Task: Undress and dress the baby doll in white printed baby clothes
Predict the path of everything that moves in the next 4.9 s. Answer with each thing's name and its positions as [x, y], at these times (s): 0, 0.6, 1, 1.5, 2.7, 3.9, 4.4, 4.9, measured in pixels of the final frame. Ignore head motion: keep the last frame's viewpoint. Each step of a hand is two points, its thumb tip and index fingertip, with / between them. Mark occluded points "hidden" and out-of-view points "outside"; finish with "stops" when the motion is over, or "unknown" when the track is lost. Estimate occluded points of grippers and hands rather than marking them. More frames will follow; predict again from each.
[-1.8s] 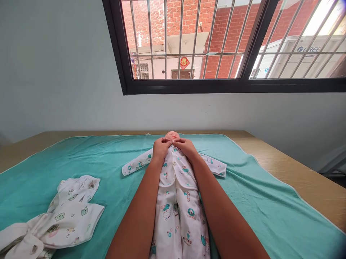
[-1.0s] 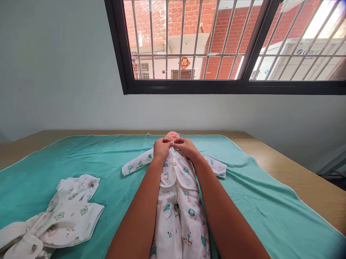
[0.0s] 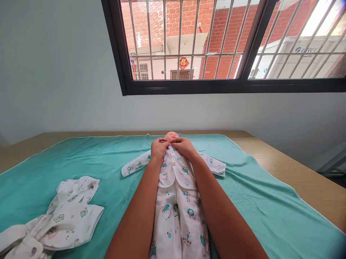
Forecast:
left hand: [170, 144]/[167, 140] [172, 144]/[166, 141] [171, 144]/[165, 140] [172, 146]/[168, 143] [172, 145]/[169, 142] [167, 146]/[170, 142] [147, 163]/[145, 155] [122, 167]/[122, 167]
right hand: [173, 145]/[169, 144] [170, 144]/[171, 144] [170, 143]/[169, 145] [171, 142]/[174, 146] [170, 141]/[175, 145] [174, 141]/[174, 142] [194, 161]/[193, 153] [222, 164]/[226, 172]

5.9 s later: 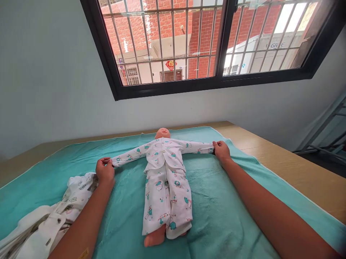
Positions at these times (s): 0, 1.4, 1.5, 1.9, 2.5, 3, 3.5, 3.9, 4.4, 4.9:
left hand: [111, 159]/[110, 158] [146, 165]/[147, 158] [147, 167]/[149, 159] [151, 166]/[148, 171] [148, 170]/[150, 173] [147, 171]/[147, 173] [152, 170]/[157, 165] [157, 177]/[161, 169] [157, 175]/[159, 167] [154, 174]/[157, 168]
right hand: [214, 141]/[215, 146] [187, 158]/[184, 153] [187, 159]/[183, 154] [181, 159]/[186, 168] [182, 171]/[184, 174] [185, 167]/[185, 171] [184, 166]/[184, 159] [184, 167]/[185, 169] [181, 175]/[182, 181] [184, 178]/[186, 177]

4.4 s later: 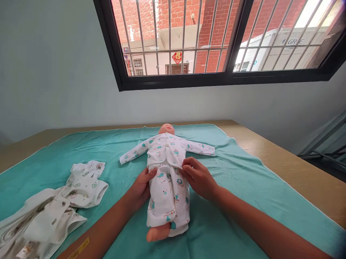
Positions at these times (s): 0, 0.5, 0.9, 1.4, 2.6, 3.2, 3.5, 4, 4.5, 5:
left hand: [159, 168]/[162, 161] [156, 167]/[160, 161] [158, 167]/[163, 161] [159, 167]/[164, 161] [151, 164]/[153, 165] [150, 173]/[147, 181] [153, 171]/[154, 164] [163, 193]/[164, 199] [168, 222]/[176, 216] [168, 226]/[167, 230]
right hand: [184, 170]/[184, 175] [186, 173]/[187, 172] [183, 172]/[179, 169] [186, 170]/[185, 176] [158, 243]/[149, 240] [162, 217]/[152, 220] [161, 235]/[151, 236] [185, 230]/[185, 219] [188, 226]/[187, 226] [191, 224]/[190, 224]

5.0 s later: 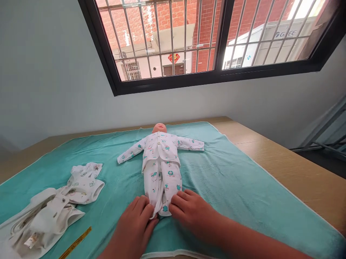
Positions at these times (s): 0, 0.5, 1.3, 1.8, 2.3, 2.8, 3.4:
left hand: [154, 215]/[153, 218] [152, 216]/[153, 223] [140, 207]/[143, 207] [136, 213]/[141, 209] [132, 216]/[140, 213] [124, 229]/[136, 218] [130, 229]/[136, 232]
right hand: [174, 212]/[174, 213] [201, 230]/[205, 236] [157, 209]/[159, 211] [151, 216]/[151, 215] [161, 214]/[158, 216] [156, 223]/[151, 224] [152, 220]/[152, 223]

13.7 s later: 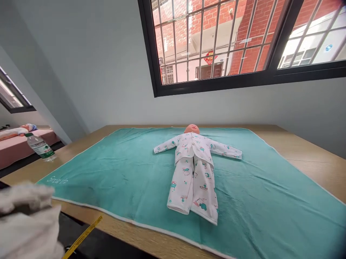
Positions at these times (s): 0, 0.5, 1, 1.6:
crumpled white printed baby clothes: hidden [147, 174] [151, 153] [304, 218]

